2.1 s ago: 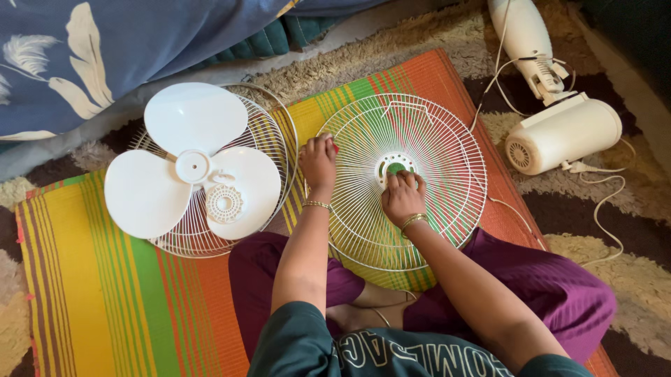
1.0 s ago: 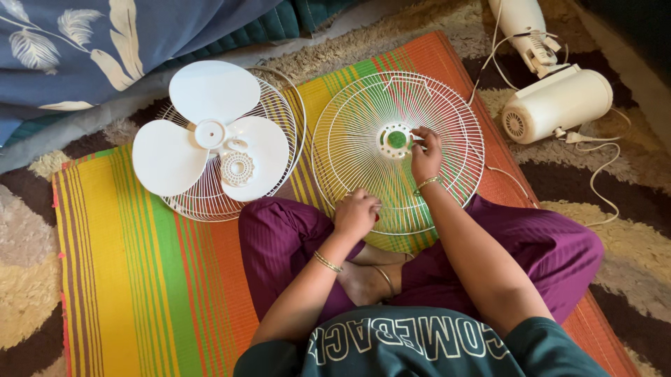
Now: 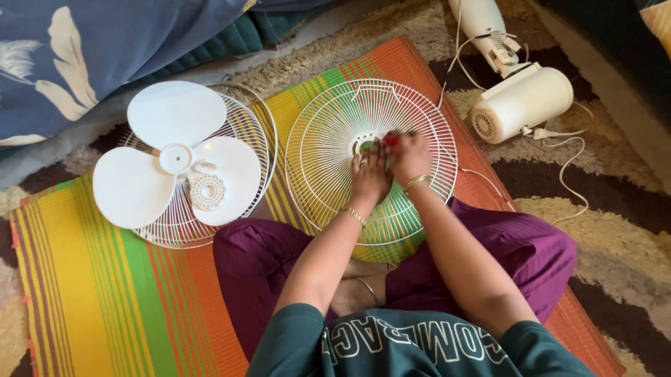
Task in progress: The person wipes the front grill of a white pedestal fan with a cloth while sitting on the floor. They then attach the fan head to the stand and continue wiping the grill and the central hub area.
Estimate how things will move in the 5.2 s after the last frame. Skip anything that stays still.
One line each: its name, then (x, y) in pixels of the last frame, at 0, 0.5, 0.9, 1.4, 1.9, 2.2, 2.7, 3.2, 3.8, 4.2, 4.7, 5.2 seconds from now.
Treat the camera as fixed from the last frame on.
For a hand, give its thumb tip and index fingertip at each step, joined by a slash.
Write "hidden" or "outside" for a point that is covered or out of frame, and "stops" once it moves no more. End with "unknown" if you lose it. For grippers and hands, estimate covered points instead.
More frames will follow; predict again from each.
white wire fan grill with open hub: (370, 159) (370, 155) (368, 154) (362, 164) (359, 165) (356, 165) (361, 164) (368, 158) (367, 147) (369, 144) (366, 146) (370, 154)
small red cloth: (392, 140) (419, 122) (462, 126) (447, 119) (441, 126) (444, 126) (488, 120) (454, 110) (400, 130) (432, 126) (457, 121) (428, 139)
left hand: (390, 168)/(383, 143) (391, 163)/(381, 142) (390, 163)/(380, 145) (361, 162)/(362, 148) (362, 165)/(363, 151) (367, 172)/(365, 159) (388, 179)/(373, 157) (404, 180)/(390, 150) (387, 168)/(379, 146) (384, 175)/(377, 153) (376, 186)/(374, 167) (371, 195)/(360, 169)
right hand: (392, 147)/(400, 139) (418, 127)/(427, 117) (456, 124)/(465, 130) (439, 122)/(449, 124) (434, 129)/(442, 132) (438, 124)/(441, 127) (484, 118)/(492, 117) (444, 115)/(456, 104) (403, 141)/(401, 124) (431, 133)/(434, 124) (454, 122)/(463, 109) (424, 145)/(434, 133)

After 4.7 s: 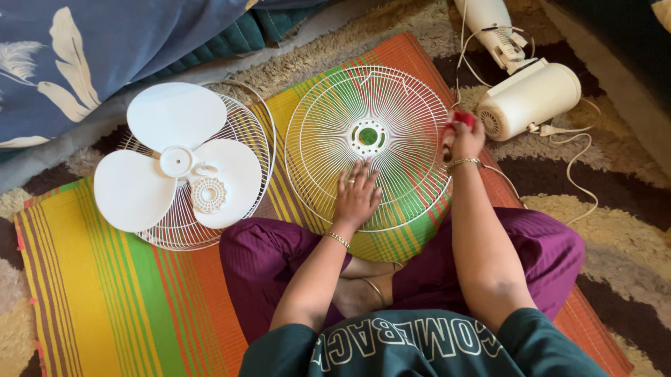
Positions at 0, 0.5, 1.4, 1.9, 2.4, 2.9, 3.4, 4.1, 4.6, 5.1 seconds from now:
white wire fan grill with open hub: (368, 148) (373, 156) (361, 160) (359, 158) (359, 155) (357, 157) (358, 156) (359, 159) (359, 175) (360, 170)
small red cloth: (460, 121) (430, 140) (384, 158) (457, 147) (373, 155) (456, 142) (386, 143) (449, 143) (408, 138) (412, 127)
left hand: (379, 187)/(376, 169) (373, 197)/(363, 171) (379, 172)/(371, 150) (380, 172)/(370, 150) (379, 176)/(367, 151) (378, 171)/(374, 151) (379, 173)/(374, 153) (385, 176)/(371, 152) (393, 178)/(367, 152) (388, 175)/(368, 150)
right hand: (457, 123)/(466, 109) (427, 146)/(437, 134) (390, 166)/(382, 156) (452, 147)/(454, 141) (378, 160)/(372, 148) (450, 146)/(455, 140) (389, 146)/(385, 140) (446, 147)/(452, 145) (408, 143)/(402, 137) (416, 135)/(413, 126)

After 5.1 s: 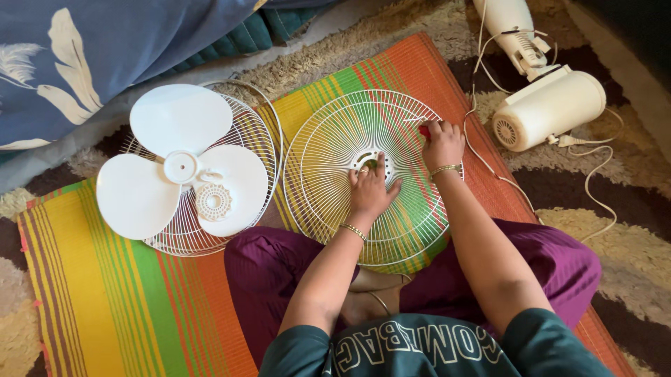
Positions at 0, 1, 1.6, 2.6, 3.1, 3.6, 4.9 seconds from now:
small red cloth: (425, 130) (374, 148) (380, 100) (380, 110) (370, 158) (353, 122) (359, 109)
left hand: (400, 178)/(379, 153) (397, 178)/(372, 155) (394, 181)/(373, 153) (405, 197)/(406, 171) (407, 197)/(415, 180) (401, 189)/(393, 158) (404, 190)/(395, 163)
right hand: (429, 138)/(426, 128) (372, 150)/(369, 142) (386, 107)/(381, 96) (384, 119)/(376, 106) (367, 160)/(360, 161) (357, 128)/(350, 125) (361, 118)/(363, 105)

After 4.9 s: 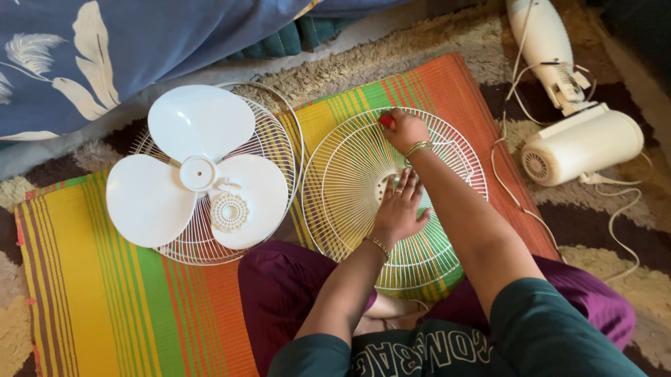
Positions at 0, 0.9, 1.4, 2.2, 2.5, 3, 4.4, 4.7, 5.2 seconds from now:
white wire fan grill with open hub: (395, 196) (396, 196) (398, 192) (392, 166) (393, 166) (393, 172) (414, 219) (405, 177) (403, 166)
small red cloth: (386, 120) (417, 174) (440, 193) (469, 176) (422, 180) (417, 217) (440, 200) (404, 194) (361, 219)
left hand: (428, 209)/(420, 180) (416, 227)/(419, 209) (413, 218)/(396, 191) (356, 184)/(325, 162) (395, 222)/(363, 170) (402, 242)/(377, 185) (403, 194)/(403, 176) (338, 185)/(331, 173) (338, 176)/(318, 168)
right hand: (387, 130)/(390, 117) (422, 188)/(416, 174) (444, 201)/(448, 188) (459, 182)/(475, 178) (431, 192)/(431, 180) (425, 218)/(420, 212) (429, 208)/(441, 197) (406, 205)/(408, 191) (361, 223)/(357, 214)

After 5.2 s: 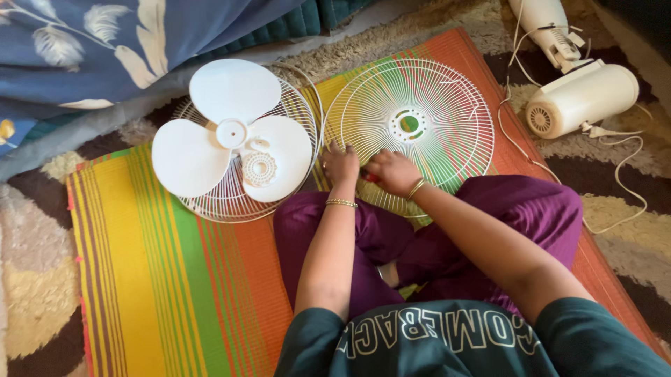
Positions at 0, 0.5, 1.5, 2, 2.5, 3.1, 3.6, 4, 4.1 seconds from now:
white wire fan grill with open hub: (408, 134) (408, 131) (411, 129) (404, 120) (404, 118) (407, 118) (410, 124) (408, 127) (408, 129)
small red cloth: (371, 176) (409, 126) (370, 122) (353, 120) (353, 96) (366, 141) (392, 160) (413, 159) (430, 146)
left hand: (350, 145)/(331, 140) (353, 138)/(330, 137) (344, 127)/(337, 132) (363, 133)/(343, 126) (389, 165)/(343, 131) (383, 162)/(343, 126) (381, 168)/(348, 132) (375, 169)/(360, 144) (373, 170)/(355, 145)
right hand: (371, 178)/(367, 171) (406, 127)/(409, 125) (353, 152)/(347, 129) (346, 123)/(347, 98) (346, 101)/(352, 78) (363, 145)/(356, 122) (388, 165)/(384, 141) (411, 162)/(416, 147) (423, 149)/(431, 137)

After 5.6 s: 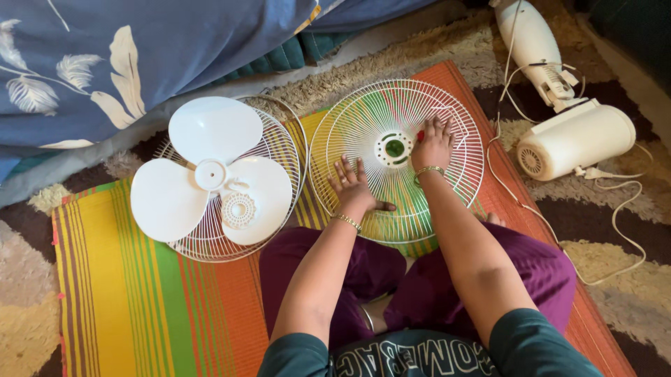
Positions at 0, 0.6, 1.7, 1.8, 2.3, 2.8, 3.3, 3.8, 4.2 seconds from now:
small red cloth: (421, 135) (365, 112) (388, 194) (400, 197) (447, 174) (443, 173) (451, 165) (415, 181) (440, 140)
left hand: (398, 206)/(356, 156) (392, 210)/(361, 154) (390, 209)/(370, 164) (392, 208)/(371, 165) (392, 204)/(379, 175) (428, 268)/(445, 251) (425, 254)/(426, 247) (394, 177)/(376, 154) (393, 178)/(373, 158)
right hand: (418, 138)/(429, 119) (365, 114)/(374, 87) (384, 208)/(379, 176) (396, 205)/(391, 178) (445, 179)/(448, 169) (441, 178)/(444, 168) (445, 166)/(451, 156) (417, 185)/(416, 174) (439, 145)/(443, 137)

